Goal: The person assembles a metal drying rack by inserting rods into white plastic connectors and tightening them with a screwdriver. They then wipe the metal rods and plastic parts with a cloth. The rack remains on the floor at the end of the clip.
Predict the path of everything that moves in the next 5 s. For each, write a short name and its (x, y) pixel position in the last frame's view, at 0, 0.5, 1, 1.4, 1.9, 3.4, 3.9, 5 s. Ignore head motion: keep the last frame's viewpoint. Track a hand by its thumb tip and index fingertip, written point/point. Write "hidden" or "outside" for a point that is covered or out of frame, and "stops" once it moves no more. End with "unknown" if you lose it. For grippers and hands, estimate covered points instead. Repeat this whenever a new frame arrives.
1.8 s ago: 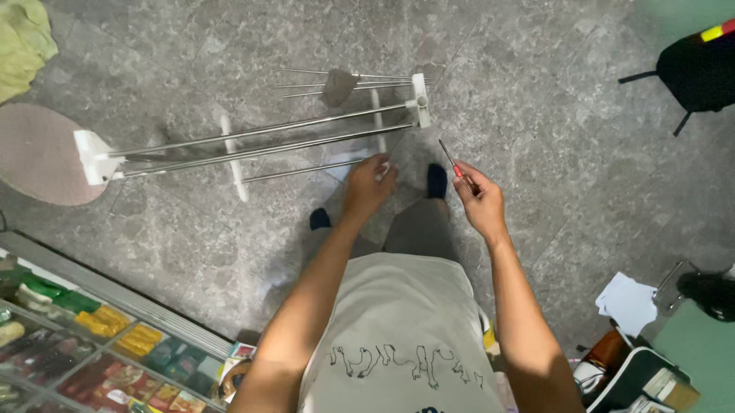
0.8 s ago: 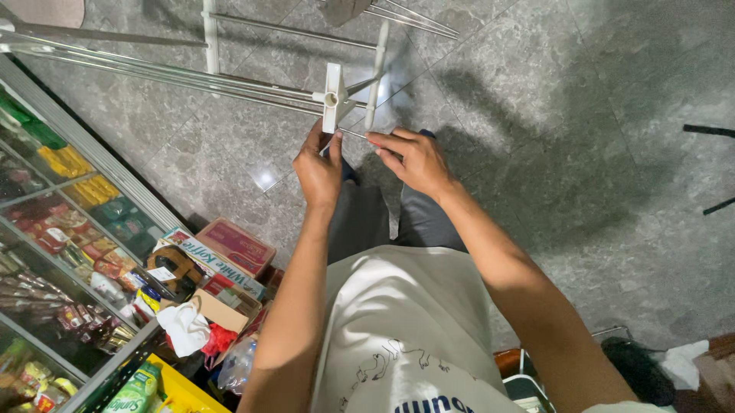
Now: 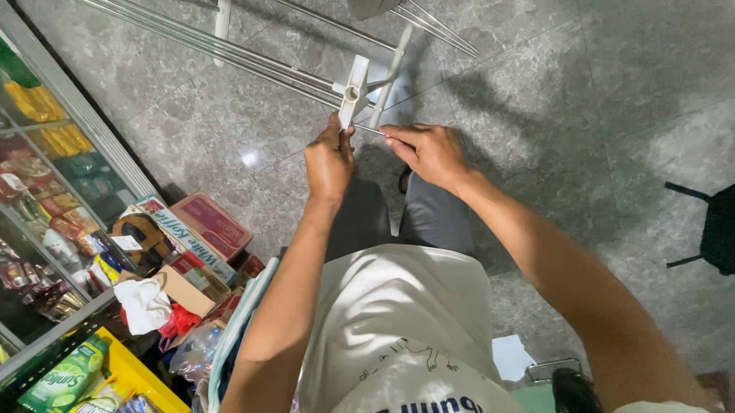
red-handled screwdriver: (387, 135) (438, 153) (59, 191) outside outside outside outside outside
left hand: (346, 128)/(342, 111) (331, 142)/(311, 121) (29, 232)/(45, 190) outside outside outside outside outside
right hand: (389, 142)/(382, 129) (438, 157)/(442, 151) (70, 202)/(93, 197) outside outside outside outside outside

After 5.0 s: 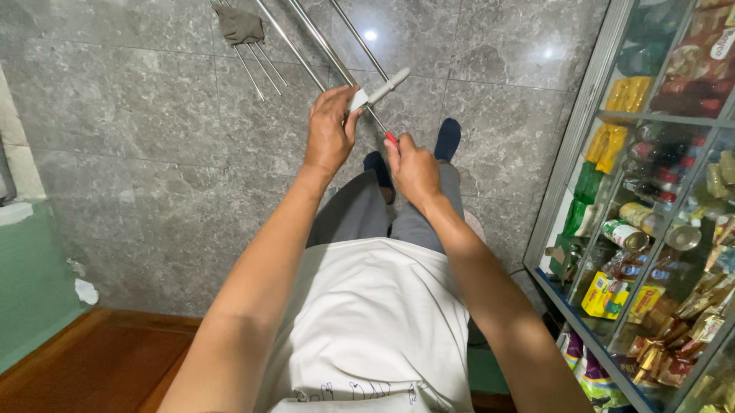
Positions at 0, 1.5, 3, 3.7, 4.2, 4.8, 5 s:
red-handled screwdriver: (389, 137) outside hidden hidden hidden hidden hidden
long metal rod: (226, 30) (226, 30) (226, 30) (226, 30) (226, 30) (248, 48) (238, 46)
left hand: (359, 109)/(356, 87) outside (483, 259)/(488, 239) (193, 221)/(190, 207) (188, 112)/(189, 111) (258, 73)/(250, 72) (248, 75)/(245, 77)
right hand: (386, 144)/(400, 150) outside (620, 240)/(640, 224) (238, 184)/(236, 174) (224, 81)/(228, 75) (248, 32)/(240, 10) (245, 21)/(245, 14)

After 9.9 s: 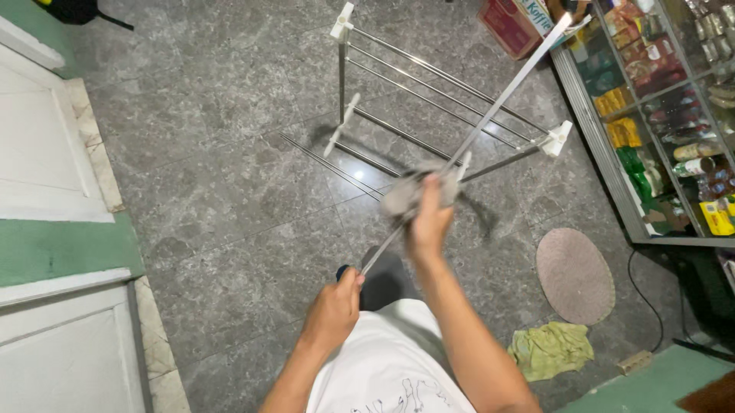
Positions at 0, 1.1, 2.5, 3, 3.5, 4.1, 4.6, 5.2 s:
grey cloth: (418, 193) outside outside outside outside outside outside (218, 44)
long metal rod: (451, 163) outside outside outside outside outside stops
left hand: (360, 277)/(357, 281) (210, 58)/(192, 65) outside outside outside outside outside (251, 17)/(253, 25)
right hand: (433, 179)/(429, 169) outside outside outside outside outside outside/(262, 3) (228, 43)/(226, 50)

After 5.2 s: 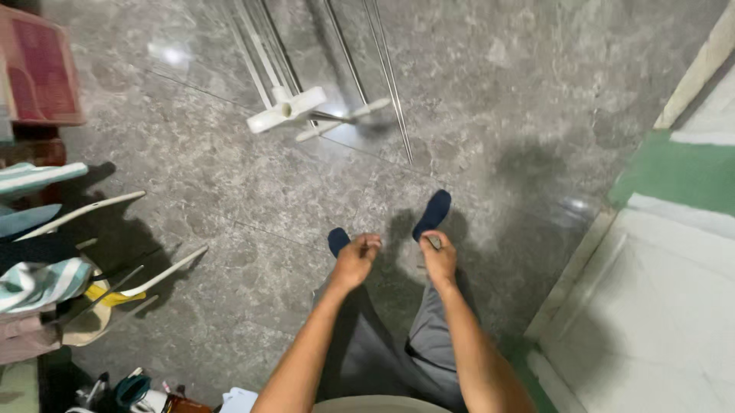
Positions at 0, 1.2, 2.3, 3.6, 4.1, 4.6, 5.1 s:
grey cloth: (432, 243) (420, 123) outside hidden hidden outside outside
long metal rod: (386, 52) (400, 86) (555, 42) outside outside outside outside
left hand: (374, 242)/(377, 235) (403, 136)/(395, 130) outside outside outside outside outside
right hand: (420, 237)/(425, 234) (402, 122)/(407, 122) outside/(492, 394) unknown

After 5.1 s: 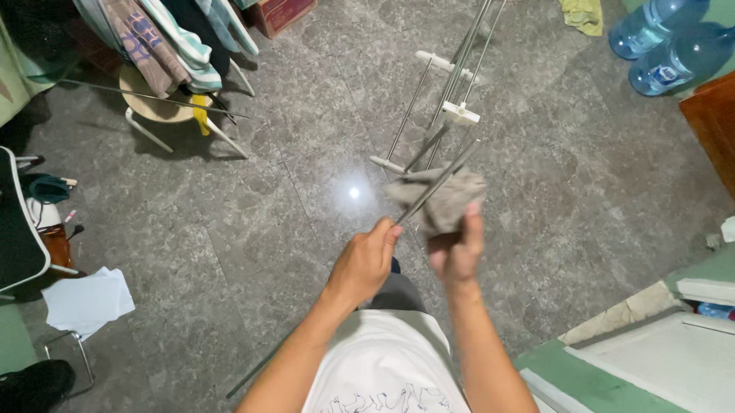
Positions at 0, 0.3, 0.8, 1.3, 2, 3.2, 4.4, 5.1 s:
grey cloth: (441, 200) (429, 190) (465, 166) (451, 149) (364, 240) (394, 300) (331, 261) (287, 217)
long metal rod: (365, 258) (360, 266) (368, 273) (388, 226) (291, 232) (200, 221) (215, 188) (253, 136)
left hand: (391, 231)/(387, 239) (399, 235)/(394, 246) (392, 244)/(386, 252) (375, 202)/(378, 191) (122, 230)/(167, 230) (116, 194)/(156, 206) (164, 166)/(206, 192) (312, 287)/(306, 288)
right hand: (474, 205)/(456, 182) (450, 168)/(436, 163) (467, 148)/(449, 148) (457, 135)/(458, 120) (364, 254)/(369, 238) (375, 296)/(376, 282) (316, 271)/(321, 265) (271, 188)/(273, 193)

